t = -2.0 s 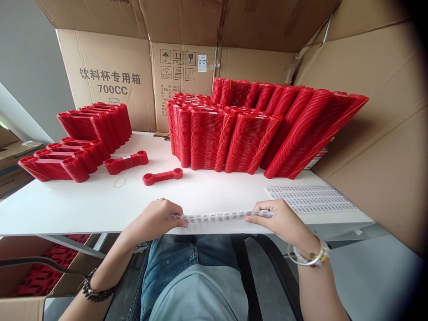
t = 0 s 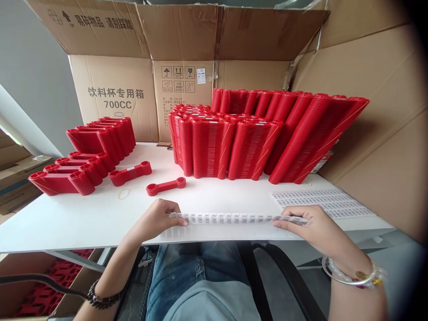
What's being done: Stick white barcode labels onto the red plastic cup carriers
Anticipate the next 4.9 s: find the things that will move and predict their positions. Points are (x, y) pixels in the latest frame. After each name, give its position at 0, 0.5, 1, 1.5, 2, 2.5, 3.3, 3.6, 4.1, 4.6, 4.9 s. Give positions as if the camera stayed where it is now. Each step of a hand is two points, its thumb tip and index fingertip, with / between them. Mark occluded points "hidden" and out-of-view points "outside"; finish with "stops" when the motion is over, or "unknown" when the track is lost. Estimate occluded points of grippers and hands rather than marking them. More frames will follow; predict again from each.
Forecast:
long strip of barcode labels: (227, 226) (232, 222) (227, 217) (220, 224) (227, 232) (227, 228) (224, 236) (223, 235) (218, 229) (211, 230) (211, 232)
left hand: (188, 222)/(177, 225) (180, 212)/(170, 215) (171, 198)/(168, 205) (180, 207)/(173, 214) (184, 210)/(164, 222) (197, 219)/(190, 227) (198, 218)/(190, 226) (196, 216)/(183, 225) (194, 212)/(183, 220) (188, 211)/(182, 219) (187, 215)/(178, 224)
right hand: (268, 220)/(280, 229) (277, 218)/(292, 229) (274, 218)/(289, 229) (259, 226)/(276, 234) (246, 235)/(271, 235) (231, 229)/(243, 227) (196, 222)/(211, 223) (200, 225)/(216, 219) (197, 222)/(213, 216) (205, 235)/(223, 217) (210, 235)/(231, 220)

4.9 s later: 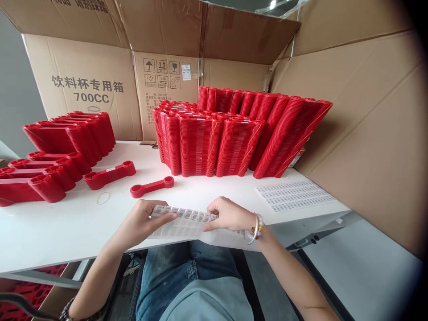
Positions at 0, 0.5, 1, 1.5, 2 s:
long strip of barcode labels: (203, 228) (201, 233) (203, 238) (201, 230) (201, 229)
right hand: (201, 232)/(222, 215) (195, 235)/(212, 221) (203, 241)/(206, 225) (208, 239)/(223, 220) (208, 238)/(226, 219)

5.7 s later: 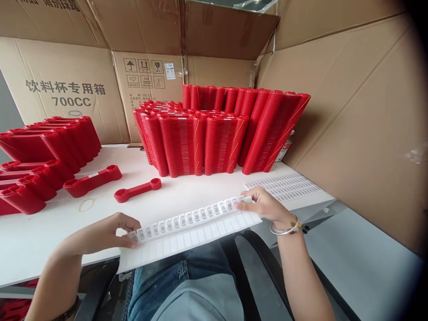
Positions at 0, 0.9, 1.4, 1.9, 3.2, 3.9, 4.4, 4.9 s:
long strip of barcode labels: (191, 228) (178, 256) (170, 266) (165, 278) (168, 270) (210, 205) (208, 213) (201, 212)
left hand: (140, 237)/(136, 235) (190, 244)/(181, 242) (190, 245)/(176, 247) (192, 247)/(183, 249) (194, 249)/(174, 243) (159, 212)/(150, 219) (169, 209)/(152, 226) (166, 208)/(151, 225)
right hand: (231, 204)/(257, 207) (199, 230)/(222, 226) (194, 228)/(205, 231) unknown

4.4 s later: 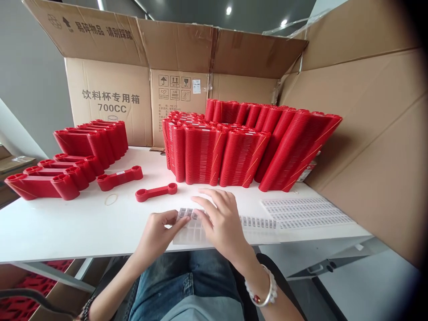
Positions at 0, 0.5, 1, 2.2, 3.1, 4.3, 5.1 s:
long strip of barcode labels: (231, 227) (231, 226) (232, 225) (238, 235) (210, 208) (216, 205) (216, 205)
left hand: (187, 216)/(169, 230) (183, 214)/(168, 228) (186, 213)/(165, 226) (186, 213)/(169, 228) (182, 212)/(179, 197) (138, 234)/(140, 209) (150, 195)/(147, 195)
right hand: (197, 209)/(192, 202) (189, 215)/(184, 224) (195, 204)/(182, 184) (202, 209)/(184, 189) (232, 235)/(224, 201) (244, 264)/(225, 244) (245, 259)/(227, 236)

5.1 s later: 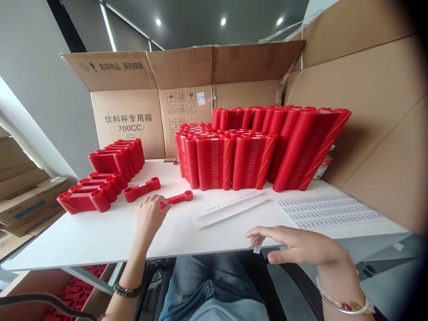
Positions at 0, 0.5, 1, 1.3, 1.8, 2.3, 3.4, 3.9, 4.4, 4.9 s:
small bunch of red plastic cup carriers: (174, 200) (178, 199) (179, 199) (178, 199) (178, 200) (179, 199) (200, 215) (215, 218) (208, 209) (207, 207)
small white barcode label: hidden hidden hidden hidden hidden hidden (251, 186) (218, 178) (213, 203) (209, 204)
small white barcode label: hidden hidden hidden hidden hidden hidden (265, 181) (236, 168) (234, 174) (222, 175)
small white barcode label: hidden hidden hidden hidden hidden hidden (278, 186) (254, 164) (243, 172) (220, 168)
left hand: (172, 202)/(169, 203) (180, 202)/(177, 198) (179, 200)/(179, 198) (178, 201)/(178, 200) (178, 202)/(175, 204) (177, 202)/(176, 205) (200, 215)/(201, 212) (198, 223)/(206, 217) (202, 209)/(203, 217) (203, 208)/(207, 212)
right hand: (268, 256)/(248, 236) (292, 259)/(260, 234) (287, 259)/(257, 235) (278, 252)/(254, 231) (274, 246)/(255, 227) (275, 249)/(256, 227) (237, 213)/(276, 184) (229, 196)/(256, 167) (223, 200)/(240, 172) (214, 199)/(219, 171)

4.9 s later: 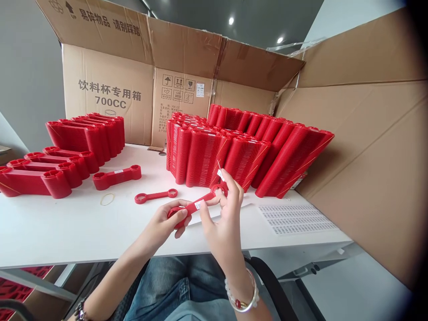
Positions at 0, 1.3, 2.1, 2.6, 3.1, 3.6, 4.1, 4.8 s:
small bunch of red plastic cup carriers: (195, 207) (194, 207) (198, 208) (199, 209) (202, 211) (206, 217) (187, 211) (185, 209)
small white barcode label: (199, 204) (197, 205) (202, 206) (200, 208) (204, 209) (207, 214) (171, 193) (169, 194)
small white barcode label: (221, 174) (207, 175) (224, 177) (237, 172) (256, 169) (268, 172) (204, 201) (196, 204)
small white barcode label: (219, 166) (215, 174) (229, 172) (240, 167) (275, 168) (301, 176) (237, 161) (226, 163)
left hand: (190, 208)/(193, 211) (191, 207)/(193, 213) (194, 211)/(195, 215) (195, 212)/(194, 217) (196, 213)/(196, 218) (200, 229)/(201, 229) (187, 206)/(190, 211) (185, 207)/(190, 209)
right hand: (207, 199)/(219, 169) (206, 200)/(207, 176) (199, 199)/(225, 177) (203, 195)/(240, 173) (221, 189)/(270, 169) (230, 192)/(294, 173) (214, 194)/(239, 162) (202, 197)/(226, 164)

